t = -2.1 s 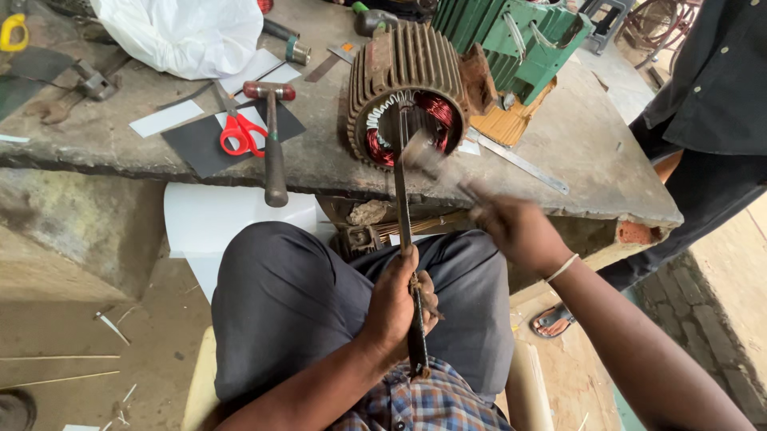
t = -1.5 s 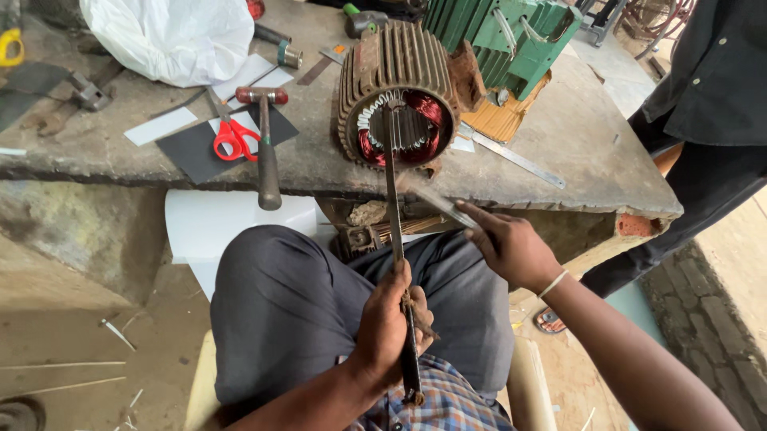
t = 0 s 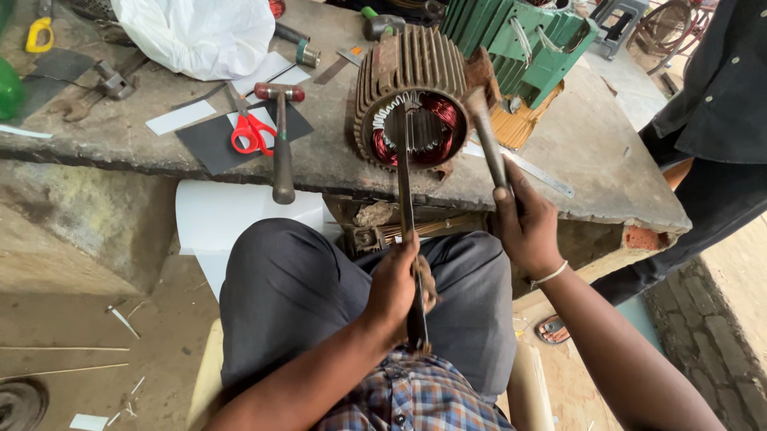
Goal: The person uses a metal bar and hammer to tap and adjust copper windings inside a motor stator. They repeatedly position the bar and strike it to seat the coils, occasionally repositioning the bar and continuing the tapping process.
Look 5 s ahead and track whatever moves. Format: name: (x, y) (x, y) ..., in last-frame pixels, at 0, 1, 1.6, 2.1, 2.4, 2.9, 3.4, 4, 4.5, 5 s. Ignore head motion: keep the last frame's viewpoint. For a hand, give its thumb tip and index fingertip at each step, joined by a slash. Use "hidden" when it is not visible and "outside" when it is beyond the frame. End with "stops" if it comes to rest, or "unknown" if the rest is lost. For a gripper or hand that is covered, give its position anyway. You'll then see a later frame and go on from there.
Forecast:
long flat metal bar with yellow paint: (409, 227) (427, 251) (422, 252) (423, 259) (424, 259) (420, 247) (425, 249) (417, 257) (416, 251) (415, 243)
steel hammering rod with flared ends: (502, 189) (495, 222) (498, 213) (503, 201) (484, 221) (493, 204) (493, 205) (496, 201) (516, 182) (509, 182)
left hand: (408, 235)/(420, 266) (433, 259)/(440, 285) (429, 264)/(436, 287) (426, 270)/(436, 290) (428, 268)/(441, 291) (418, 261)/(429, 289) (418, 265)/(436, 292) (410, 276)/(428, 300) (408, 270)/(431, 293) (408, 261)/(425, 280)
right hand: (495, 196)/(503, 166) (488, 222)/(494, 192) (489, 210)/(495, 180) (497, 199)/(506, 165) (473, 217)/(472, 186) (481, 203)/(482, 171) (486, 209)/(491, 179) (490, 200)/(496, 169) (513, 188)/(521, 156) (504, 192)/(511, 161)

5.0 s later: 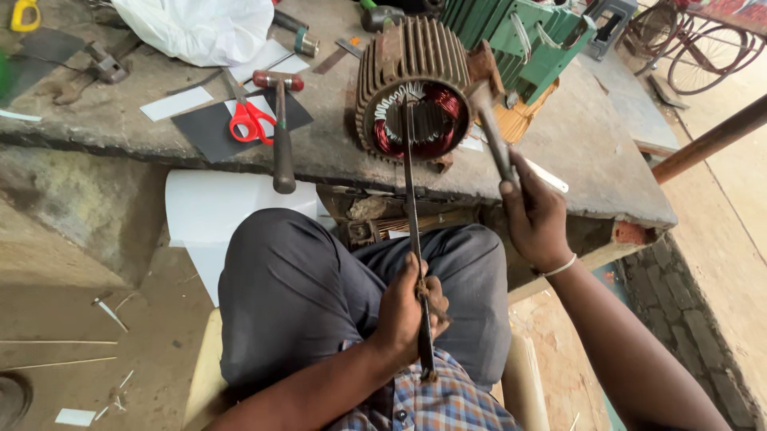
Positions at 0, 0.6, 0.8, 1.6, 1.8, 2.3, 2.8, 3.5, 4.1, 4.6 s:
long flat metal bar with yellow paint: (415, 239) (422, 243) (425, 248) (424, 226) (418, 237) (420, 246) (411, 231) (417, 237) (414, 205) (416, 226)
steel hammering rod with flared ends: (509, 182) (507, 189) (487, 215) (503, 207) (492, 203) (490, 216) (486, 222) (500, 200) (491, 191) (545, 176)
left hand: (408, 258)/(424, 277) (416, 253)/(438, 283) (420, 257)/(438, 281) (417, 231)/(436, 253) (414, 246)/(434, 272) (413, 260)/(434, 280) (407, 242)/(429, 270) (412, 257)/(433, 282) (408, 210)/(424, 232) (417, 223)/(435, 247)
right hand: (504, 192)/(511, 162) (494, 196)/(498, 162) (479, 215)/(474, 182) (490, 198)/(494, 168) (483, 203)/(483, 171) (480, 215)/(478, 181) (479, 224)/(476, 193) (495, 209)/(498, 176) (482, 198)/(484, 164) (538, 174)/(546, 145)

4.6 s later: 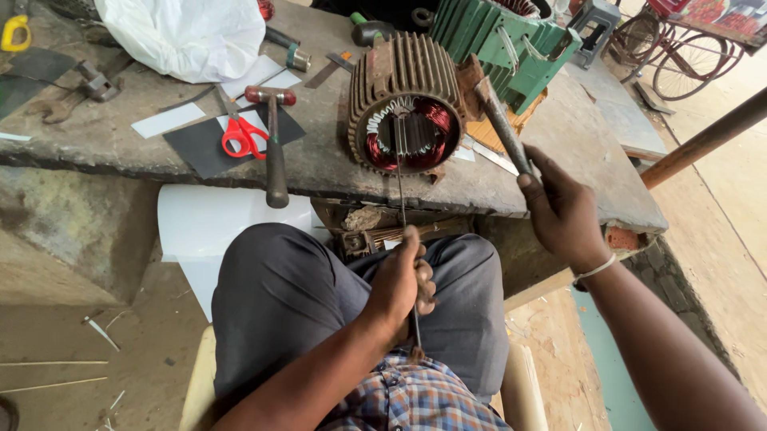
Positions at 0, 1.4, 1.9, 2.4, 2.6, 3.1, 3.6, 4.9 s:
long flat metal bar with yellow paint: (405, 232) (416, 241) (419, 250) (421, 248) (423, 240) (411, 263) (415, 270) (413, 225)
steel hammering rod with flared ends: (531, 180) (514, 163) (506, 168) (518, 135) (505, 185) (526, 151) (519, 158) (497, 146)
left hand: (406, 229)/(425, 252) (409, 236)/(433, 262) (413, 245)/(435, 273) (411, 253)/(437, 279) (418, 248)/(441, 273) (398, 270)/(427, 291) (401, 275)/(433, 299) (402, 218)/(426, 236)
right hand: (523, 178)/(531, 149) (486, 167)/(480, 133) (480, 173)/(470, 140) (501, 138)/(498, 95) (479, 190)/(466, 165) (503, 153)/(498, 107) (495, 162)/(486, 115) (475, 154)/(463, 112)

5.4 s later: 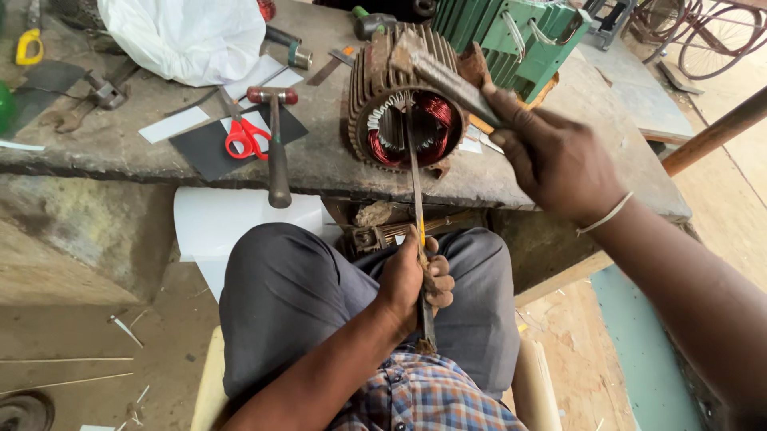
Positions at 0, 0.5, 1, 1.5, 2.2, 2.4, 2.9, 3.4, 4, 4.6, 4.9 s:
long flat metal bar with yellow paint: (421, 227) (421, 256) (425, 262) (429, 258) (437, 252) (428, 254) (439, 255) (430, 236) (429, 215) (359, 284) (276, 349)
steel hammering rod with flared ends: (518, 132) (525, 154) (538, 151) (530, 150) (528, 185) (517, 151) (521, 165) (515, 146) (536, 165) (571, 186) (550, 189)
left hand: (406, 224)/(432, 245) (408, 258)/(435, 286) (408, 258)/(441, 288) (415, 256)/(447, 284) (423, 253)/(452, 283) (410, 255)/(441, 283) (428, 264)/(458, 293) (418, 238)/(446, 260) (417, 212)/(444, 233) (322, 290)/(365, 322) (264, 357)/(284, 381)
right hand: (495, 142)/(485, 96) (498, 157)/(489, 119) (509, 155)/(501, 116) (499, 158)/(488, 123) (489, 185)/(464, 157) (492, 160)/(477, 121) (490, 171)/(473, 137) (482, 154)/(466, 119) (483, 166)/(494, 166) (568, 187)/(568, 152) (519, 215)/(511, 211)

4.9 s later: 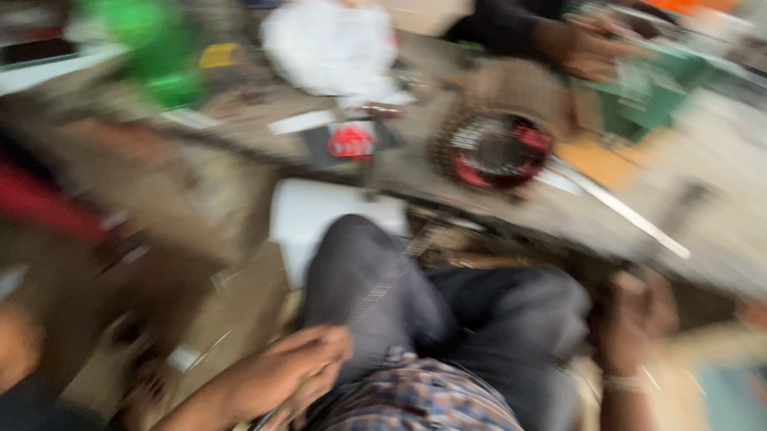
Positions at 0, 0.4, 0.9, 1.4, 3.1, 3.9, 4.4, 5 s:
long flat metal bar with yellow paint: (348, 329) (393, 282) (381, 289) (366, 275) (383, 253) (393, 264) (369, 293) (393, 289)
steel hammering rod with flared ends: (653, 251) (680, 286) (714, 330) (527, 319) hidden hidden (598, 298) (600, 314)
left hand: (338, 332)/(348, 361) (363, 356)/(336, 343) (364, 350)/(343, 334) (353, 341)/(337, 339) (367, 322)/(350, 320) (372, 324)/(351, 328) (357, 328)/(348, 335) (380, 311)/(373, 334)
right hand: (610, 272)/(603, 266) (514, 218)/(517, 217) (615, 281)/(598, 292) (555, 324)/(539, 293) unknown

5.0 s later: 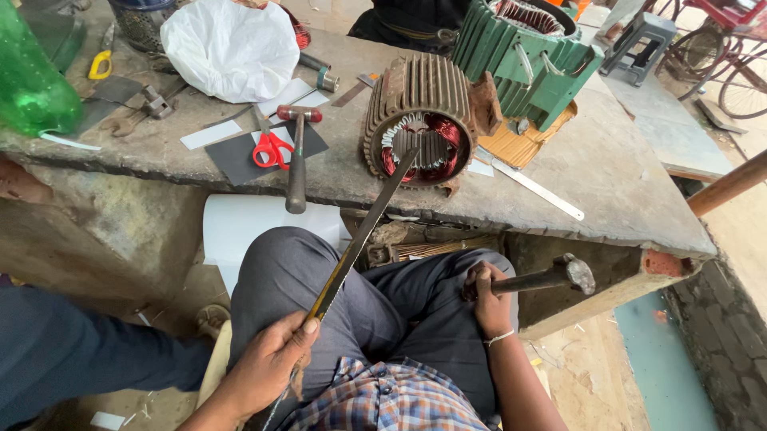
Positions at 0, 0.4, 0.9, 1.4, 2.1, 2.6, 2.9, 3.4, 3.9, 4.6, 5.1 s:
long flat metal bar with yellow paint: (326, 297) (352, 286) (385, 282) (408, 266) (427, 255) (430, 260) (431, 262) (435, 276) (432, 291) (426, 293) (430, 305)
steel hammering rod with flared ends: (525, 284) (519, 286) (511, 284) (521, 282) (533, 255) (529, 194) (508, 171) (530, 187) (528, 180) (534, 142) (533, 147)
left hand: (314, 323)/(310, 348) (341, 309)/(345, 333) (383, 277)/(385, 304) (393, 264)/(419, 293) (413, 248)/(437, 277) (420, 257)/(445, 284) (421, 262)/(445, 288) (424, 277)/(448, 304) (422, 300)/(444, 332) (412, 301)/(440, 330) (417, 315)/(445, 344)
right hand: (484, 268)/(471, 282) (481, 270)/(470, 286) (475, 272)/(468, 284) (482, 269)/(473, 285) (492, 249)/(490, 254) (501, 200)/(494, 173) (484, 184)/(464, 148) (493, 190)/(471, 164) (497, 185)/(475, 164) (509, 157)/(492, 116) (509, 161)/(492, 121)

